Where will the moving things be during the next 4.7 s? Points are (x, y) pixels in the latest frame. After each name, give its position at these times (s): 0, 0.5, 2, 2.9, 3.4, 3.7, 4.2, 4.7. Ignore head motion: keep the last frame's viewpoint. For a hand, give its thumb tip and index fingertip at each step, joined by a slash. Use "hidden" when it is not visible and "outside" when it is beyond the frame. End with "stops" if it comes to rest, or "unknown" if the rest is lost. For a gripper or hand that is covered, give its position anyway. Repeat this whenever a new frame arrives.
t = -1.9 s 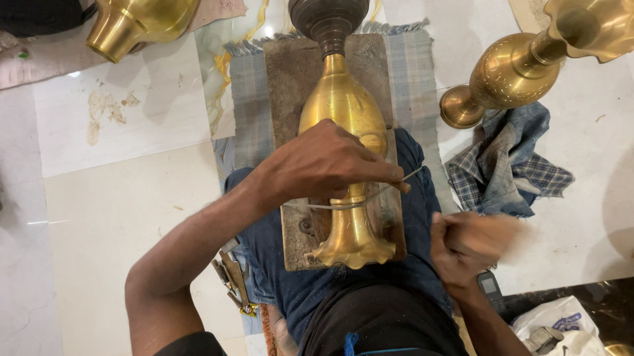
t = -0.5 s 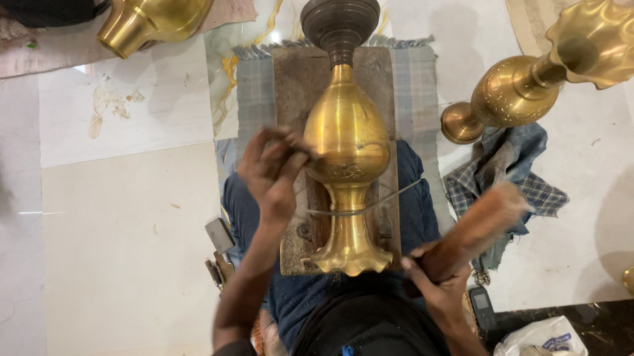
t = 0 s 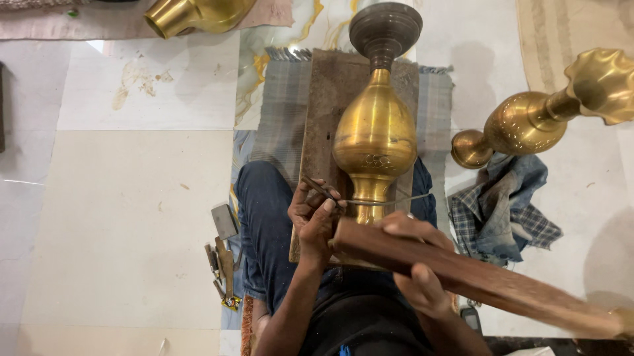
long wooden mallet stick: (475, 279) (451, 247) (479, 216) (461, 219) (478, 246) (459, 221) (505, 222) (448, 189)
small metal engraving chisel: (321, 191) (344, 207) (428, 192) (428, 189) (425, 196) (425, 193) (432, 188) (388, 171)
left hand: (329, 203)/(321, 184) (346, 221)/(344, 194) (417, 180)/(430, 185) (420, 177)/(428, 183) (424, 176)/(421, 187) (420, 177)/(424, 185) (407, 165)/(434, 181) (379, 182)/(392, 179)
right hand: (413, 270)/(393, 227) (412, 253)/(433, 237) (418, 240)/(438, 232) (413, 249)/(430, 238) (424, 234)/(438, 232) (419, 236)/(432, 232) (448, 230)/(463, 225) (469, 220)/(478, 192)

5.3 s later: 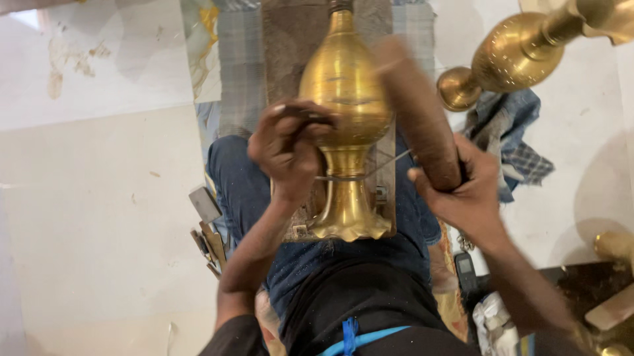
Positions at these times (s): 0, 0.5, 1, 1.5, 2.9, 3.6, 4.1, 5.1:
long wooden mallet stick: (421, 119) (437, 149) (446, 184) (440, 180) (500, 177) (420, 132) (406, 136) (395, 136)
small metal engraving chisel: (309, 115) (400, 142) (405, 164) (406, 145) (406, 141) hidden hidden hidden
left hand: (307, 119)/(310, 109) (358, 124)/(406, 128) (390, 147)/(397, 149) (384, 129)/(406, 138) (369, 118)/(411, 131) (338, 140)/(345, 139) (345, 148)/(344, 145) (339, 143)/(329, 129)
right hand: (413, 176)/(423, 157) (407, 192)/(421, 181) (420, 175)/(422, 174) (401, 192)/(410, 190) (427, 186)/(438, 183) (465, 159)/(475, 132) (438, 149)/(430, 114) (433, 152)/(417, 114)

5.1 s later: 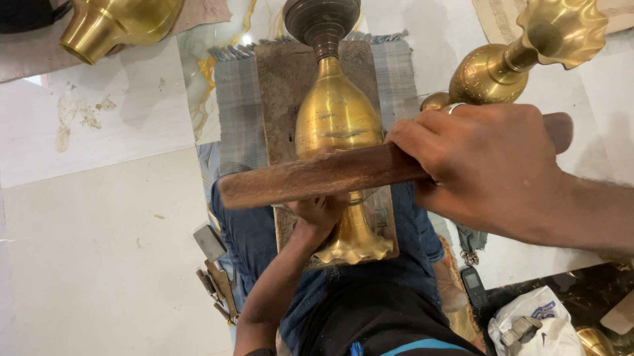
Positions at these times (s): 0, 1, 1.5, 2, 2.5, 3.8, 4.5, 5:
long wooden mallet stick: (391, 163) (379, 162) (422, 173) (482, 195) (436, 196) (456, 162) (422, 107) (407, 119)
small metal engraving chisel: hidden (306, 138) (373, 149) (387, 162) (384, 163) (378, 153) (346, 139) hidden
left hand: (340, 172)/(330, 160) (329, 161)/(324, 145) (347, 163)/(369, 135) (355, 155)/(387, 153) (367, 159)/(397, 162) (352, 154)/(383, 143) (334, 156)/(342, 131) (322, 156)/(325, 147)
right hand: (427, 174)/(409, 143) (413, 176)/(411, 149) (396, 210)/(406, 201) (443, 189)/(444, 191) (416, 215)/(425, 212) (450, 184)/(457, 172) (448, 142)/(454, 110) (442, 134)/(445, 107)

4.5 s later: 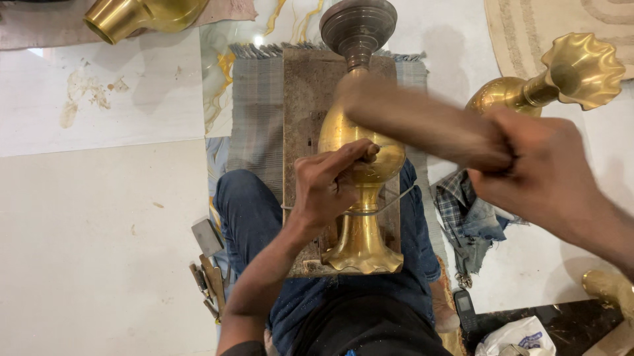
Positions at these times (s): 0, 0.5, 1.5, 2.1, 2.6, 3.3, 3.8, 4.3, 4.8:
long wooden mallet stick: (451, 132) (437, 142) (454, 163) (457, 216) (454, 203) (478, 146) (425, 134) (408, 137) (414, 148)
small metal engraving chisel: (369, 152) hidden hidden (397, 187) (394, 169) (374, 149) hidden hidden hidden
left hand: (355, 167)/(368, 145) (343, 166)/(349, 157) (357, 171)/(376, 151) (369, 171)/(401, 178) (376, 169)/(408, 164) (356, 156)/(376, 144) (338, 160)/(345, 146) (333, 170)/(337, 148) (351, 174)/(364, 158)
right hand: (472, 168)/(482, 138) (471, 160)/(478, 135) (500, 199)/(498, 170) (450, 227)/(461, 214) (425, 233)/(435, 226) (473, 182)/(483, 155) (471, 163)/(475, 146) (437, 151)/(456, 130) (448, 175)/(453, 149)

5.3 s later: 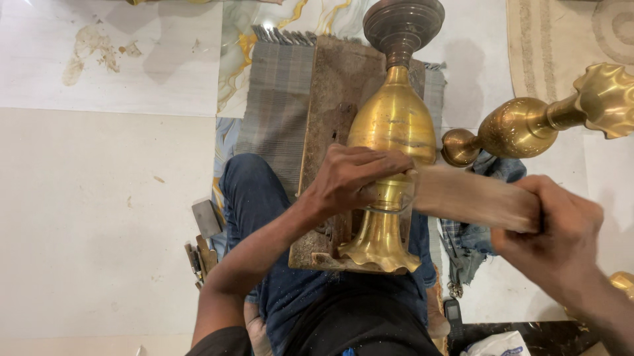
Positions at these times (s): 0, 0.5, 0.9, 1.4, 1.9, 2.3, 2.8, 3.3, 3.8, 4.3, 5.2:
long wooden mallet stick: (485, 203) (463, 223) (467, 215) (484, 181) (488, 149) (445, 151) (460, 162) (488, 211) (484, 192) (498, 178) (475, 168)
small metal engraving chisel: (408, 172) (406, 161) (404, 152) (396, 163) (380, 156) (384, 162) (389, 170) (393, 177) (383, 156) hidden hidden
left hand: (386, 174)/(398, 164) (394, 175)/(424, 188) (389, 164)/(411, 140) (390, 155)/(409, 151) (367, 163)/(380, 151) (355, 172)/(361, 181) (364, 172)/(370, 177) (394, 178)/(397, 166) (384, 164)/(389, 149) (384, 162)/(393, 159) (365, 166)/(369, 173)
right hand: (496, 214)/(509, 197) (472, 225)/(484, 218) (441, 233)/(452, 229) (514, 207)/(518, 188) (529, 192)/(536, 169) (500, 183)/(499, 159) (505, 188)/(521, 161) (506, 229)/(512, 191) (491, 224)/(503, 208) (529, 208)/(537, 185) (521, 196)/(517, 161)

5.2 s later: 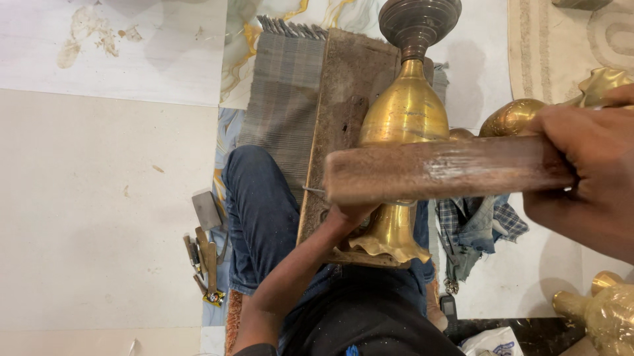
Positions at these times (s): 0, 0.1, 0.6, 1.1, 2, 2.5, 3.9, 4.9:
long wooden mallet stick: (490, 165) (493, 165) (471, 175) (452, 216) (529, 204) (508, 213) (496, 164) (515, 214)
small metal engraving chisel: hidden hidden (419, 145) (422, 152) (427, 164) (420, 170) hidden (436, 174)
left hand: (375, 161)/(380, 168) (374, 158)/(375, 169) (407, 153)/(424, 135) (426, 166)/(460, 163) (405, 166)/(436, 154) (410, 172)/(428, 159) (380, 166)/(388, 157) (413, 173)/(437, 167)
right hand: (535, 194)/(533, 159) (539, 189)/(547, 160) (440, 205)/(448, 194) (436, 251)/(459, 219) (521, 239)/(550, 216) (521, 236)/(537, 207) (539, 212)/(490, 152) (510, 231)/(538, 215)

